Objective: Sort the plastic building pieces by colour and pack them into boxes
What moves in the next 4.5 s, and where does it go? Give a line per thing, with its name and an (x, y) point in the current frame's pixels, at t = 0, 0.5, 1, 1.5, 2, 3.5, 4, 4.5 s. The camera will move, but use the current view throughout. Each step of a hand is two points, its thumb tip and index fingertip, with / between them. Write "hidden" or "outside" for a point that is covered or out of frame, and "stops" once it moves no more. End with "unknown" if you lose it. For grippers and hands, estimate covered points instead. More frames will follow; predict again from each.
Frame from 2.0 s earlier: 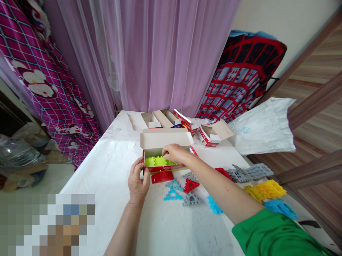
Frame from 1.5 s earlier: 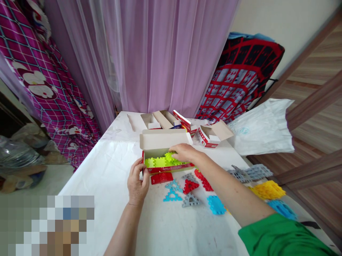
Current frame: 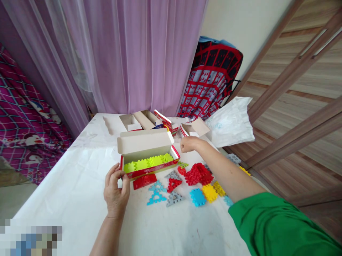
small lime green piece: (183, 164) (183, 160) (164, 158) (165, 158) (165, 158) hidden hidden hidden
left hand: (124, 175)/(125, 174) (123, 176)/(123, 175) (123, 175)/(123, 174) (123, 175)/(123, 174) (122, 175)/(121, 172) (119, 141)/(116, 151) (122, 150)/(117, 155) (126, 170)/(123, 158)
right hand: (184, 152)/(183, 154) (188, 161)/(186, 160) (170, 155)/(168, 156) (172, 138)/(169, 135) (168, 126)/(165, 131) (164, 137)/(171, 143) (166, 148)/(170, 147) (171, 161)/(171, 155)

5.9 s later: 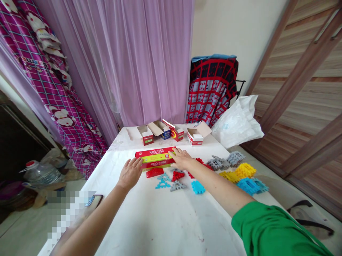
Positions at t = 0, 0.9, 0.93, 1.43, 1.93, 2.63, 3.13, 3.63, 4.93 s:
long red and yellow cardboard box: (156, 159) (134, 159) (131, 158) (118, 160) (115, 157) stops
long blue cardboard box: (162, 129) (162, 129) (162, 129) (162, 129) (162, 129) (162, 129) (162, 130) (162, 131) (151, 175)
left hand: (141, 168)/(144, 160) (129, 164)/(124, 150) (127, 164)/(121, 151) (118, 166)/(106, 155) (141, 168)/(143, 163) (143, 162)/(143, 161) unknown
right hand: (172, 165)/(169, 152) (166, 180)/(159, 176) (166, 179)/(159, 176) (174, 179)/(167, 178) (175, 179)/(169, 177) (178, 177)/(172, 174) (178, 176)/(173, 173) (178, 176)/(172, 174) (170, 172)/(167, 174)

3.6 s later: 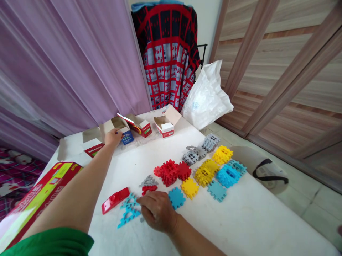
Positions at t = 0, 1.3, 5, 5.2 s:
long blue cardboard box: (122, 131) (89, 240) (91, 223) (91, 223)
left hand: (121, 133)/(120, 131) outside outside outside
right hand: (143, 204)/(136, 204) (129, 208)/(129, 204) (158, 212)/(147, 209) (157, 213)/(146, 209)

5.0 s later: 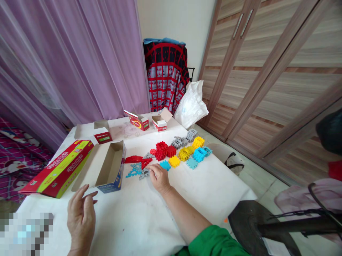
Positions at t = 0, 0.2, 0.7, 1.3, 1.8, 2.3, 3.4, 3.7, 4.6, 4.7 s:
stack of grey square pieces: (191, 135) (191, 135) (191, 135) (191, 135) (191, 135) (191, 135) (190, 132) (180, 121) (112, 145) (113, 143)
left hand: (89, 196)/(90, 185) (90, 188)/(96, 189) (105, 188)/(105, 178) (102, 184)/(103, 182) (105, 187)/(105, 178) (107, 183)/(105, 179) (110, 184)/(108, 178) (109, 184)/(108, 178) (104, 186)/(106, 182) (102, 186)/(103, 181)
right hand: (152, 170)/(145, 168) (152, 171)/(144, 169) (151, 172)/(143, 171) (151, 173)/(143, 172) (163, 171)/(155, 171) unknown

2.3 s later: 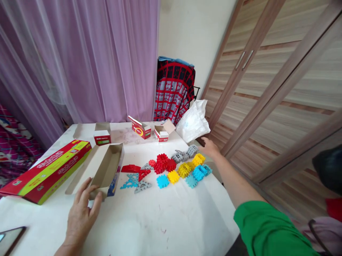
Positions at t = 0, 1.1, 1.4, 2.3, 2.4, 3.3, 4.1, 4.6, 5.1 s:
stack of grey square pieces: (192, 151) (191, 148) (185, 135) (113, 150) (114, 148) (117, 143) (117, 154) (116, 159) (114, 161)
left hand: (100, 192)/(99, 187) (103, 194)/(102, 187) (102, 194)/(102, 187) (97, 196)/(99, 191) (95, 196)/(97, 190) (111, 185)/(108, 174) (112, 186)/(110, 175) stops

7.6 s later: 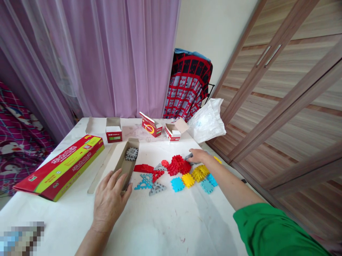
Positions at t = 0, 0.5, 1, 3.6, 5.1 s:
long blue cardboard box: (126, 164) (125, 164) (123, 167) (127, 166) (123, 170)
stack of grey square pieces: (190, 157) (189, 148) (125, 153) (129, 163) hidden
stack of grey square pieces: (201, 157) (201, 157) (201, 157) hidden (120, 174)
left hand: (130, 183)/(127, 174) (129, 183)/(127, 173) (128, 183)/(119, 168) (128, 185)/(121, 170) (126, 188)/(109, 175)
right hand: (188, 160)/(189, 152) (188, 152)/(186, 144) (128, 161)/(124, 145) unknown

